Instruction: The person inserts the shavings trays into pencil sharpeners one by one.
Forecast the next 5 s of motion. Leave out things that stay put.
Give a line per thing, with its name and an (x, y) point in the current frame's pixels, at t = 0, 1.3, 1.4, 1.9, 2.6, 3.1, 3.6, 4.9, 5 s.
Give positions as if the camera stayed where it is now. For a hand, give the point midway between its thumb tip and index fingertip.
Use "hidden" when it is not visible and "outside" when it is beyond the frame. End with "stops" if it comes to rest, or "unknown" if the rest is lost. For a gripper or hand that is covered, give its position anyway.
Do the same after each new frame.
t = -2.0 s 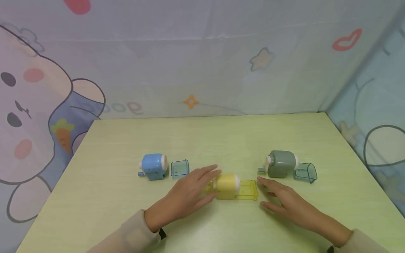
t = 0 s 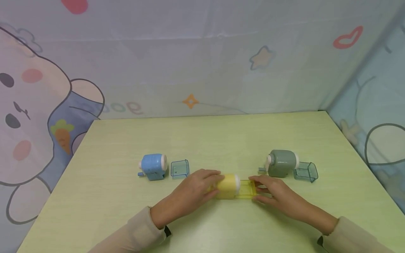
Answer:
right hand: (252, 183) (248, 183) (247, 183) (244, 184) (242, 185) (242, 185) (242, 184) (237, 184) (237, 184)

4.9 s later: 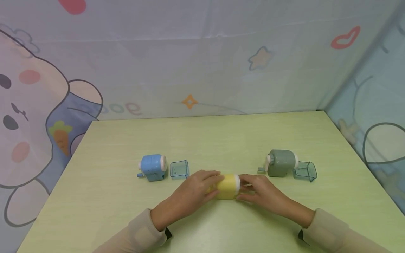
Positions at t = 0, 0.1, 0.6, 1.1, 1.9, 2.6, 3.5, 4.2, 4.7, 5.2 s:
right hand: (237, 184) (237, 184) (236, 185) (236, 184) (235, 183) (231, 178) (204, 168) (193, 168) stops

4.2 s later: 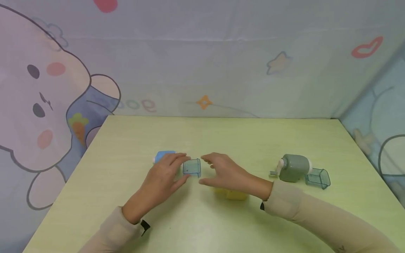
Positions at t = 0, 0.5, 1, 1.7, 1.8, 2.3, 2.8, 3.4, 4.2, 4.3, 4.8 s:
transparent blue shavings tray: (192, 167) (192, 167) (192, 167) (192, 168) (192, 168) (191, 168) (190, 168) (189, 169) (183, 168) stops
left hand: (196, 164) (187, 159) (184, 158) stops
right hand: (207, 166) (203, 166) (203, 165) (202, 165) (202, 165) (203, 167) (204, 167) (202, 167) (197, 167) stops

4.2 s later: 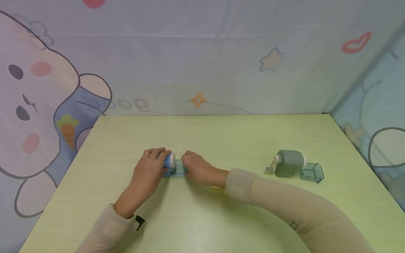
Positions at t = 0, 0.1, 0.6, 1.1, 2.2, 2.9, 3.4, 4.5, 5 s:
right hand: (193, 166) (193, 166) (193, 165) (193, 164) (188, 162) (183, 160) stops

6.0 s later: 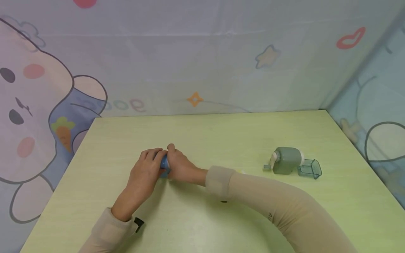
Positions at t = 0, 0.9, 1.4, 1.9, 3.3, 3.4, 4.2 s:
left hand: (174, 160) (175, 160) (185, 163) (203, 173) (244, 176) (247, 176) (262, 175)
right hand: (177, 159) (178, 163) (182, 172) (199, 188) (265, 192) (269, 190) (290, 183)

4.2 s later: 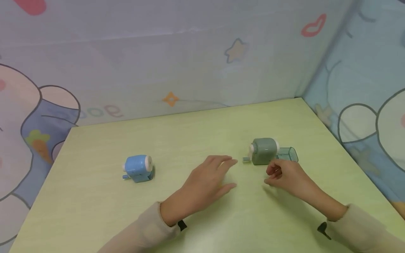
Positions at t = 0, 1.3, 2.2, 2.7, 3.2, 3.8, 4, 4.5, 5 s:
left hand: (238, 169) (260, 161) (261, 149) (263, 147) stops
right hand: (268, 174) (294, 146) (290, 148) (291, 148) (290, 148) (289, 146) (288, 145) (283, 144) (281, 143)

